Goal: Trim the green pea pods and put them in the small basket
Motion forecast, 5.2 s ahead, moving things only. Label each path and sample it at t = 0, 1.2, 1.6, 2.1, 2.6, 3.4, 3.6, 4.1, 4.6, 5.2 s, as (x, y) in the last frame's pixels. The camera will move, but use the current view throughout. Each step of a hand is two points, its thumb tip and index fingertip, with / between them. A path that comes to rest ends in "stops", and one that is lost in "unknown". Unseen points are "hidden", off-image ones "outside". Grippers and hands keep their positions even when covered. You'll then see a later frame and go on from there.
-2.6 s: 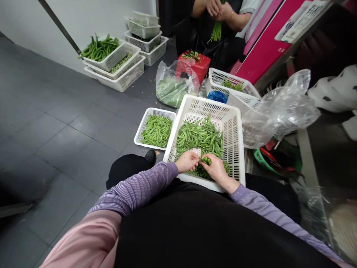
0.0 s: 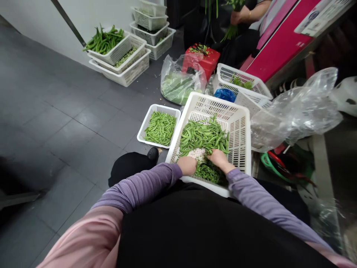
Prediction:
bunch of green pea pods: (208, 153) (213, 166) (228, 161) (211, 174) (209, 164) hidden hidden hidden hidden hidden
bunch of green pea pods: hidden hidden hidden hidden hidden hidden hidden hidden (212, 167) (219, 175)
left hand: (195, 167)/(194, 168) (204, 161)/(201, 164) (197, 166)/(201, 158) (200, 172)/(196, 175) (201, 158)/(200, 164) (192, 171)/(190, 173) (194, 172)/(192, 174) (198, 166)/(197, 168) (210, 172)/(208, 173) (197, 157)/(194, 158)
right hand: (208, 156)/(209, 155) (206, 167)/(205, 164) (218, 160)/(220, 156) (208, 172)/(203, 167) (208, 150)/(207, 155) (181, 116)/(181, 116) (208, 155)/(208, 155) (217, 153)/(220, 151) (213, 166)/(214, 164) (218, 175)/(215, 174)

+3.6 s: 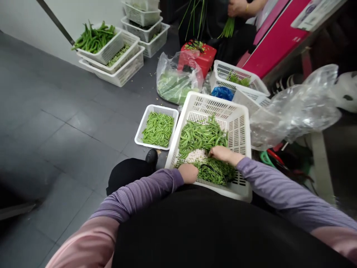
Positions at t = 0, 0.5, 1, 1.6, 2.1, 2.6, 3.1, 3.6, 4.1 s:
bunch of green pea pods: hidden hidden (214, 170) (221, 178) (216, 168) (247, 155) (217, 161) (217, 165) (231, 160)
left hand: (196, 176)/(194, 177) (199, 169)/(199, 171) (212, 175)/(210, 176) (198, 160)/(195, 161) (212, 173)/(211, 171) (195, 172)/(199, 165) (208, 168)/(204, 165) (219, 165)/(217, 170) (196, 171)/(196, 166)
right hand: (209, 156)/(209, 157) (218, 155)/(221, 153) (214, 169)/(216, 167) (220, 178)/(218, 178) (220, 171)/(217, 175) (247, 148)/(245, 147) (216, 164)/(214, 164) (220, 167)/(217, 168) (227, 161)/(225, 160)

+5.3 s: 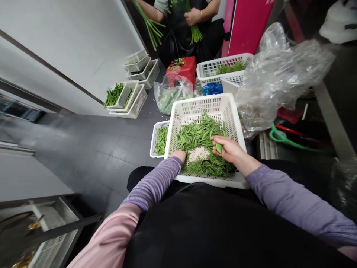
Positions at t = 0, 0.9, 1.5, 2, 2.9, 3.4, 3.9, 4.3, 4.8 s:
bunch of green pea pods: (219, 147) (206, 155) (211, 149) (210, 148) (222, 145) (203, 157) (205, 156) (216, 145) (205, 155)
left hand: (183, 154)/(184, 154) (197, 159)/(198, 163) (200, 161)/(201, 154) (199, 158)/(197, 163) (186, 161)/(185, 160) (197, 159)/(194, 163) (199, 159)/(198, 162) (191, 167)/(193, 167) (200, 160)/(196, 165)
right hand: (213, 139)/(211, 138) (202, 158)/(202, 156) (205, 149)/(208, 154) (204, 151)/(206, 150) (216, 138)/(220, 137) (202, 160)/(197, 156) (202, 159)/(199, 158) (207, 149)/(211, 149) (205, 154)/(203, 149)

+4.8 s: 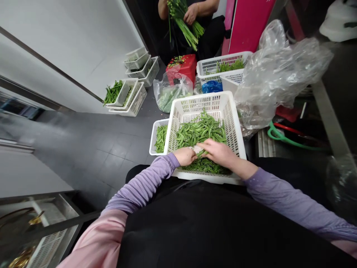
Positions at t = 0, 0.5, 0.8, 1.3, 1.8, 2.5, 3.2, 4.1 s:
bunch of green pea pods: (204, 153) (217, 139) (233, 134) (216, 141) (206, 152) (208, 150) (211, 144) (207, 149)
left hand: (199, 157)/(195, 162) (202, 156)/(199, 161) (188, 160)/(191, 158) (187, 161)/(189, 156) (202, 153)/(199, 155) (199, 151)/(197, 155) (203, 157)/(204, 149) (202, 150)/(199, 150)
right hand: (205, 152)/(202, 146) (219, 132)/(221, 135) (232, 124)/(232, 126) (206, 144)/(209, 144) (203, 156)/(200, 153) (202, 154)/(202, 152) (203, 148)/(201, 147) (201, 152)/(200, 152)

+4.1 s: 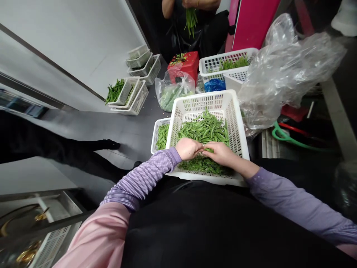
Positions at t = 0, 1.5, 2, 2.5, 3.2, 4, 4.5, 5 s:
bunch of green pea pods: (208, 150) (211, 160) (213, 155) (216, 149) (231, 139) (211, 149) (213, 150) (219, 141)
left hand: (204, 150)/(200, 151) (203, 163)/(203, 166) (202, 169)/(202, 171) (202, 158)/(205, 161) (189, 158)/(192, 155) (202, 149)/(202, 152) (201, 152)/(202, 155) (196, 158)/(200, 144)
right hand: (203, 153)/(201, 152) (206, 163)/(207, 161) unknown

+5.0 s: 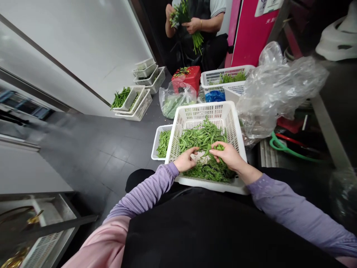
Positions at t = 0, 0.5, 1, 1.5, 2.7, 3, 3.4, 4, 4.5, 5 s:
bunch of green pea pods: (219, 147) (213, 155) (232, 144) (219, 146) (214, 152) (212, 152) (212, 152) (240, 141) (223, 151) (213, 160)
left hand: (197, 164)/(200, 150) (206, 157)/(203, 160) (185, 162)/(190, 160) (185, 161)/(188, 161) (201, 165)/(198, 169) (198, 168)/(201, 158) (201, 162)/(201, 167) (195, 169)/(196, 166) unknown
right hand: (209, 150)/(211, 149) (205, 159)/(206, 159) (229, 135)/(228, 134) (210, 148)/(213, 147) (205, 156)/(207, 154) (205, 155)/(207, 152) (207, 154)/(205, 148) (233, 133)/(233, 134) (216, 140)/(218, 142) (204, 153)/(206, 153)

